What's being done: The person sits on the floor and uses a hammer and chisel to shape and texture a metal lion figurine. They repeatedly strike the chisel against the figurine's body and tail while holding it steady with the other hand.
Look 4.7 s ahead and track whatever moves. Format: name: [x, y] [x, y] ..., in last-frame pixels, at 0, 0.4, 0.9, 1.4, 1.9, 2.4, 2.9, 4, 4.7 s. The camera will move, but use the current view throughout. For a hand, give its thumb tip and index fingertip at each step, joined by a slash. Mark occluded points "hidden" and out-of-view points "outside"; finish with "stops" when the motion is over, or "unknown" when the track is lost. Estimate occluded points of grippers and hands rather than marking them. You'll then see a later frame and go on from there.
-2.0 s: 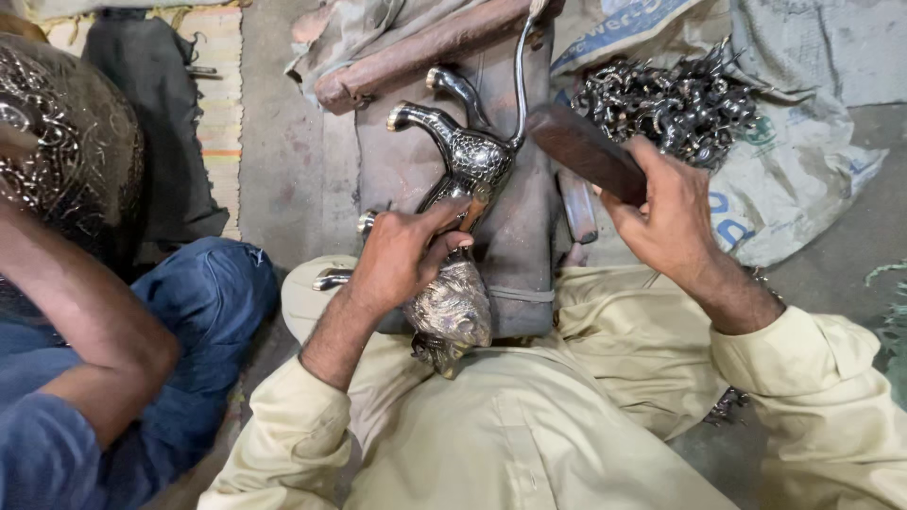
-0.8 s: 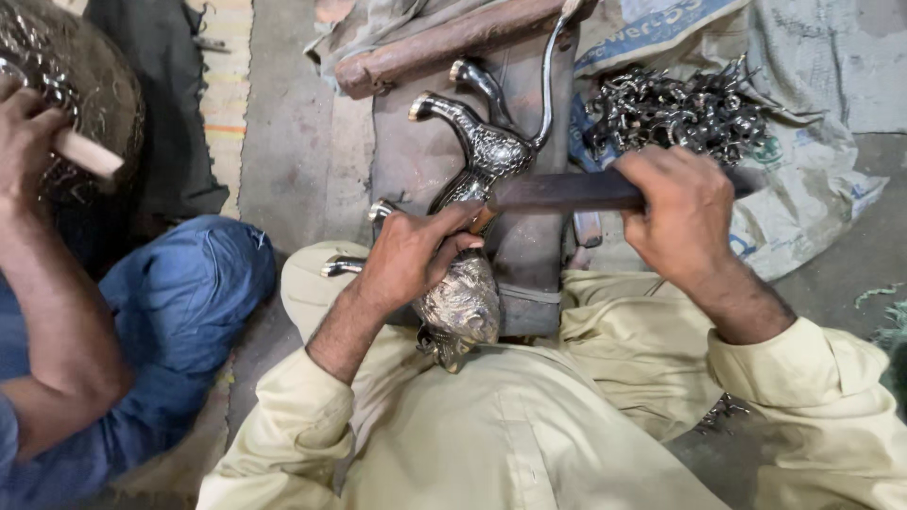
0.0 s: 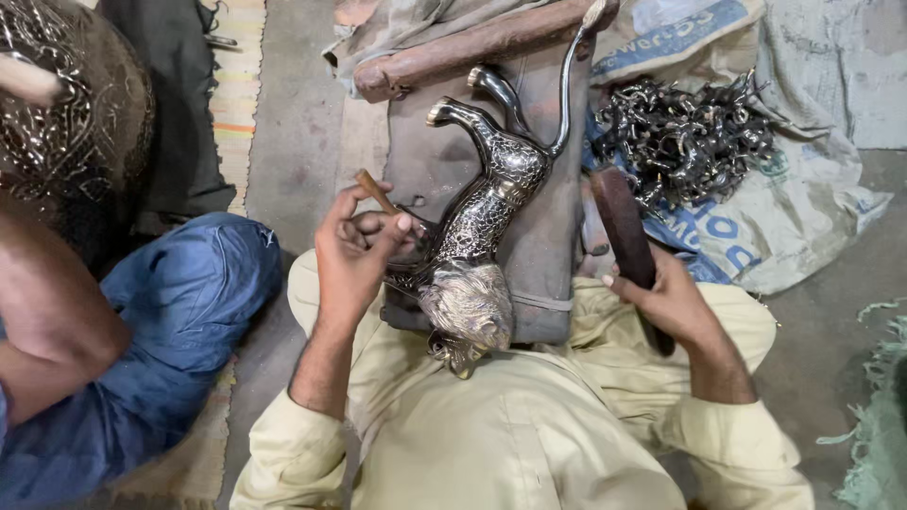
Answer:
dark wooden mallet stick: [632, 259] [628, 285] [613, 240] [629, 183] [633, 176] [653, 183] [625, 166] [640, 143] [633, 135]
small brown chisel: [378, 194] [449, 196] [489, 222] [469, 232] [479, 226] [464, 223] [469, 224] [476, 222] [483, 217]
left hand: [404, 217]/[388, 185] [472, 226]/[459, 189] [505, 230]/[494, 201] [489, 231]/[482, 204] [490, 234]/[483, 208] [482, 224]/[473, 196] [491, 233]/[473, 208] [494, 228]/[482, 199] [500, 232]/[487, 200]
right hand: [603, 280]/[611, 267] [608, 301]/[602, 281] [595, 257]/[620, 244] [633, 198]/[635, 166] [634, 185]/[644, 156] [655, 201]/[648, 163] [630, 176]/[633, 150] [631, 165]/[649, 122] [623, 158]/[643, 128]

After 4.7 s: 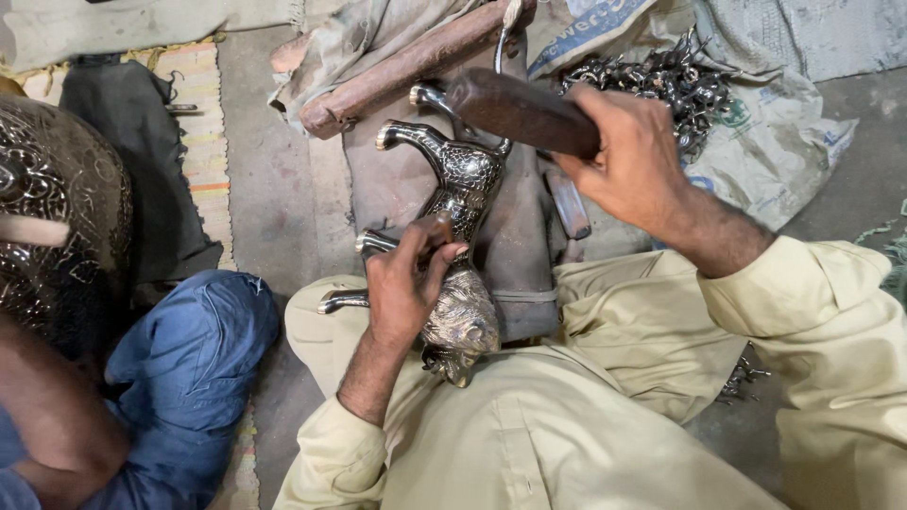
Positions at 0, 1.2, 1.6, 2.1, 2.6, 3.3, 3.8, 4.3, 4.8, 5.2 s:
dark wooden mallet stick: [560, 125] [573, 148] [594, 144] [565, 137] [558, 140] [555, 126] [570, 121] [580, 151] [578, 148] [589, 156]
right hand: [557, 149]/[567, 116] [585, 161]/[568, 128] [590, 165]/[572, 136] [557, 156]/[564, 125] [563, 158]/[553, 127] [569, 143]/[567, 107] [562, 144]/[575, 116] [578, 162]/[560, 141] [588, 157]/[563, 130] [595, 177]/[580, 142]

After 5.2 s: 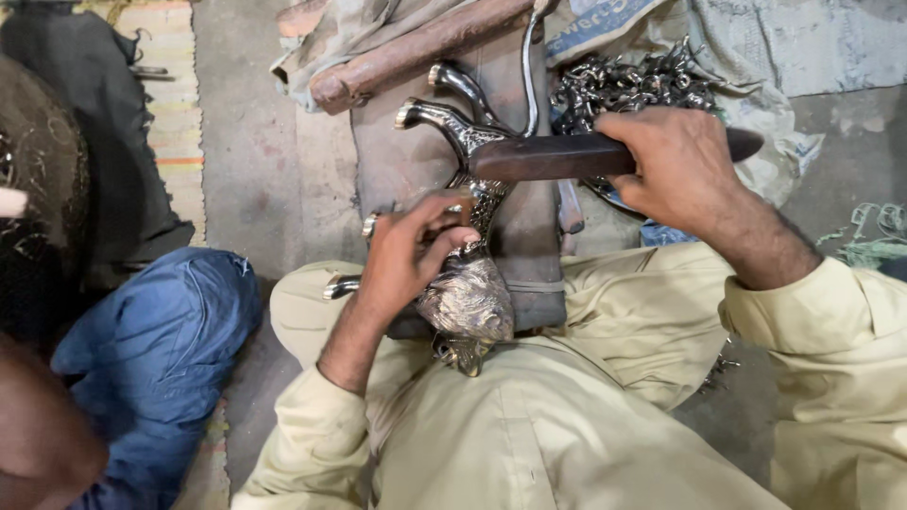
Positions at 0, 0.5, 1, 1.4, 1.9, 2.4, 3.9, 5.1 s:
dark wooden mallet stick: [612, 153] [612, 178] [624, 181] [631, 160] [616, 204] [612, 287] [615, 153] [617, 155]
small brown chisel: [462, 214] [482, 223] [485, 222] [486, 225] [423, 198] [395, 202] [459, 209] [462, 211]
left hand: [472, 234]/[467, 194] [481, 245]/[483, 205] [480, 245]/[486, 205] [468, 245]/[487, 206] [441, 220]/[432, 190] [418, 224]/[403, 194] [456, 228]/[455, 199] [465, 237]/[458, 192]
right hand: [616, 174]/[605, 139] [628, 185]/[615, 157] [630, 188]/[619, 166] [621, 180]/[640, 161] [616, 228]/[624, 206] [586, 288]/[592, 292] [598, 168]/[593, 139] [615, 164]/[606, 134]

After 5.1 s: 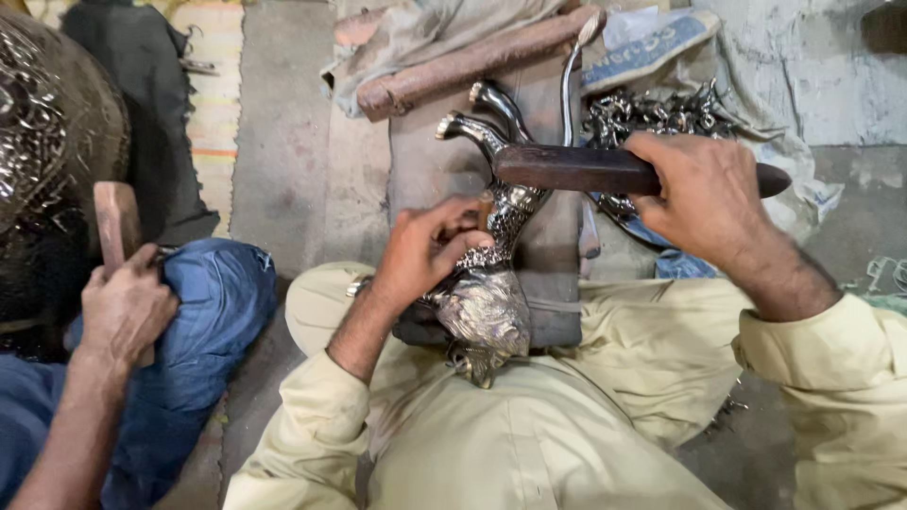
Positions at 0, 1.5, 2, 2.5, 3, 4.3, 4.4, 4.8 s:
dark wooden mallet stick: [638, 173] [645, 158] [620, 193] [643, 254] [649, 260] [667, 264] [653, 275] [611, 290]
small brown chisel: [483, 217] [483, 214] [477, 197] [535, 232] [530, 232] [537, 237] [532, 232] [523, 241]
left hand: [484, 242]/[481, 199] [485, 236]/[480, 200] [484, 225]/[483, 189] [516, 250]/[540, 225] [516, 249]/[536, 224] [513, 254]/[537, 230] [513, 246]/[537, 217] [498, 255]/[523, 231]
right hand: [635, 182]/[629, 153] [629, 173]/[629, 145] [630, 225]/[633, 195] [619, 272]/[647, 251] [648, 271]/[656, 232] [653, 282]/[671, 245] [642, 291]/[652, 247] [599, 314]/[617, 275]

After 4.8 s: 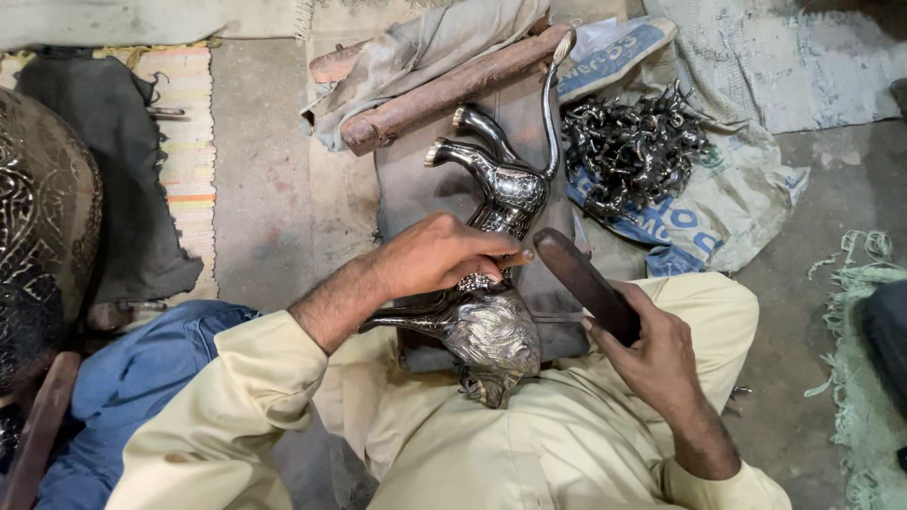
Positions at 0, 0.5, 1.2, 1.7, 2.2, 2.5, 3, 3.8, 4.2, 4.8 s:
dark wooden mallet stick: [602, 300] [627, 302] [640, 306] [652, 296] [608, 311] [591, 315] [600, 216] [625, 173] [614, 165] [622, 177]
small brown chisel: [513, 261] [511, 267] [519, 271] [512, 264] [476, 205] [479, 208] [464, 238] [467, 242] [467, 239] [465, 247]
left hand: [489, 276]/[512, 251] [480, 273]/[520, 256] [476, 273]/[522, 258] [491, 274]/[520, 249] [482, 238]/[483, 203] [489, 239]/[484, 206] [492, 247]/[467, 224] [487, 254]/[462, 234] [487, 256]/[465, 227] [489, 255]/[467, 239]
right hand: [593, 325]/[607, 285] [632, 313]/[639, 271] [643, 326]/[650, 287] [650, 320]/[648, 271] [586, 323]/[588, 308] [570, 332]/[568, 311] [588, 233]/[607, 215] [613, 192]/[601, 159] [612, 180]/[605, 150] [619, 193]/[608, 159]

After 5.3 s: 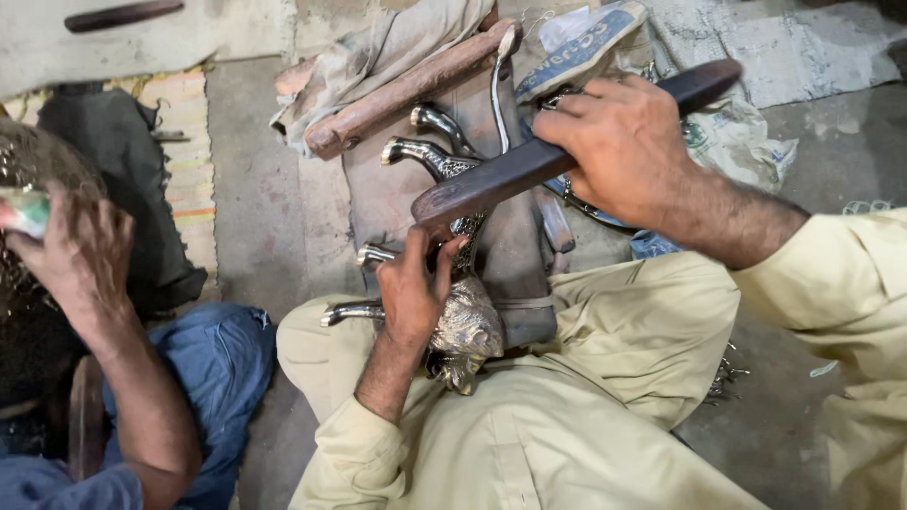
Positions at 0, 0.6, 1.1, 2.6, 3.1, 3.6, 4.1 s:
dark wooden mallet stick: [574, 143] [585, 130] [590, 129] [556, 133] [571, 123] [572, 147] [587, 144]
left hand: [456, 238]/[435, 229] [457, 243]/[435, 232] [450, 244]/[433, 233] [456, 246]/[434, 246] [453, 246]/[431, 241] [453, 251]/[435, 239] [459, 249]/[434, 250]
right hand: [571, 158]/[549, 131] [562, 159]/[551, 124] [563, 141]/[549, 126] [552, 155]/[533, 124] [562, 158]/[535, 123] [574, 169]/[546, 137] [573, 167]/[556, 139]

